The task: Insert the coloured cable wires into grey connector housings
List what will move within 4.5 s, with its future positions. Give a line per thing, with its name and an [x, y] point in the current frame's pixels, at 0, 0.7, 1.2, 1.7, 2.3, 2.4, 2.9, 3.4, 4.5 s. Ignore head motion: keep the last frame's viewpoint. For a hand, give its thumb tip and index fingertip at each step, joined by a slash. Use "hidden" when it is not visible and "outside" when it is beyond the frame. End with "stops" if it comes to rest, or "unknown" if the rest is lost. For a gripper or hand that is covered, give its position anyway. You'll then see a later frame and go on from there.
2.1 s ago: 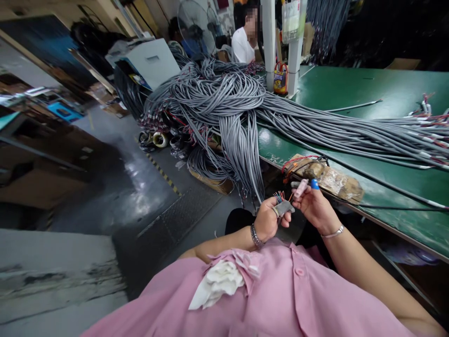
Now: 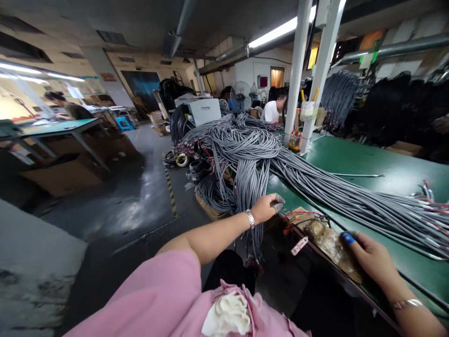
grey cable with coloured wire ends: [316, 208] [350, 218] [332, 230] [263, 261] [261, 273] [260, 277] [266, 273] [267, 276] [271, 266]
left hand: [282, 207]/[284, 204] [311, 200]/[308, 196] [331, 237]/[328, 229] [304, 326]/outside [273, 287]/[274, 307] [274, 289]/[270, 309] [277, 283]/[273, 289] [284, 288]/[282, 289] [283, 275]/[278, 276]

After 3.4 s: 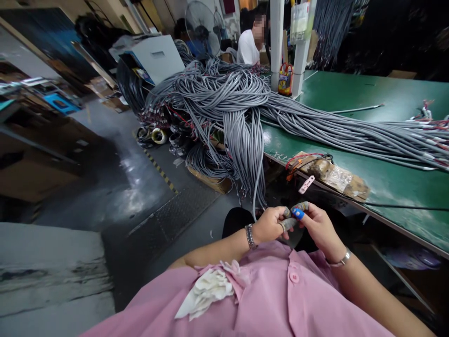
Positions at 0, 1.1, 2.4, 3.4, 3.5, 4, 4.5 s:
grey cable with coloured wire ends: [279, 215] [281, 207] [281, 206] [280, 208] [280, 206] [284, 200] [288, 196]
left hand: [297, 220]/[294, 222] [294, 211]/[290, 213] [291, 206]/[287, 214] [295, 211]/[288, 218] [291, 207]/[286, 216] [297, 203]/[291, 208] [299, 199]/[294, 202]
right hand: [295, 210]/[294, 212] [294, 205]/[295, 208] [299, 202]/[296, 204] [293, 205]/[294, 210] [294, 204]/[295, 209] [316, 180]/[301, 188] [319, 177]/[301, 187]

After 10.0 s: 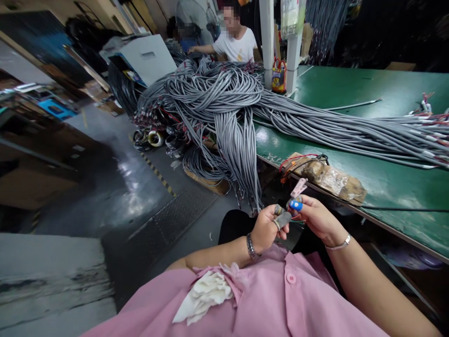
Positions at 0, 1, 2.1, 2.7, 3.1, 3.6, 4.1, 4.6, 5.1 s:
grey cable with coloured wire ends: [279, 213] [277, 214] [280, 202] [281, 200] [282, 200] [282, 198] [283, 200] [281, 203] [280, 204]
left hand: [292, 216]/[287, 222] [295, 219]/[291, 225] [290, 205]/[287, 210] [291, 203]/[290, 207] [293, 204]/[291, 209] [291, 202]/[289, 205] [293, 205]/[291, 209] [291, 209]/[288, 213] [293, 205]/[289, 215]
right hand: [294, 203]/[293, 208] [288, 207]/[289, 210] [305, 185]/[296, 191] [311, 182]/[297, 190] [309, 180]/[296, 185] [309, 180]/[297, 185] [310, 181]/[296, 186] stops

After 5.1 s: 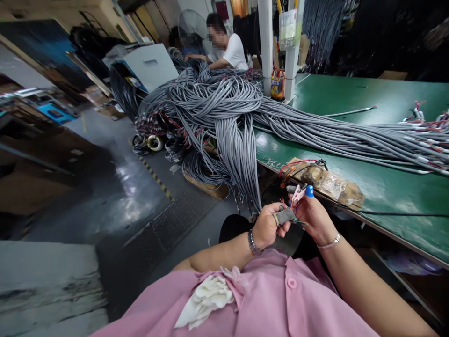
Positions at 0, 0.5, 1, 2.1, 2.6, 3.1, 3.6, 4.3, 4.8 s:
grey cable with coloured wire ends: [281, 209] [281, 207] [279, 210] [278, 211] [278, 206] [278, 208] [279, 218] [279, 220] [280, 230]
left hand: [293, 210]/[289, 220] [292, 210]/[289, 217] [291, 211]/[289, 219] [289, 212]/[286, 221] [288, 208]/[287, 214] [288, 211]/[287, 216] [290, 222]/[286, 228] [290, 225]/[285, 232] [301, 241]/[293, 249]
right hand: [308, 188]/[294, 194] [310, 186]/[296, 192] [311, 188]/[299, 193] [310, 188]/[297, 192] [309, 188]/[296, 193] [314, 188]/[300, 193] [290, 219]/[289, 216] [288, 217]/[289, 220] [291, 224]/[292, 227]

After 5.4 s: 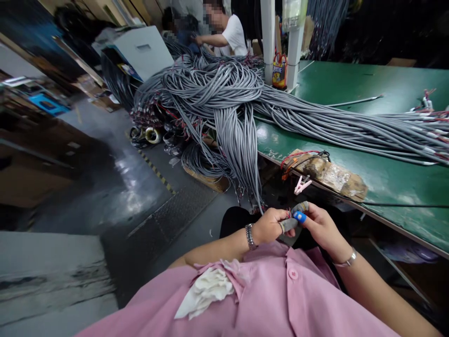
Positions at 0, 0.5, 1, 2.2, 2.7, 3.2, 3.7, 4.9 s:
grey cable with coloured wire ends: [282, 216] [276, 208] [274, 206] [274, 205] [275, 206] [281, 198] stops
left hand: [299, 222]/[296, 234] [290, 211]/[290, 222] [285, 207]/[287, 218] [282, 205]/[287, 217] [285, 208]/[286, 218] [290, 203]/[290, 211] [290, 200]/[292, 205] [291, 197]/[292, 208]
right hand: [296, 214]/[295, 216] [298, 206]/[293, 202] [291, 211]/[294, 213] [291, 207]/[292, 211] [295, 202]/[295, 206] [313, 180]/[299, 188] [309, 177]/[299, 180] [312, 177]/[298, 184]

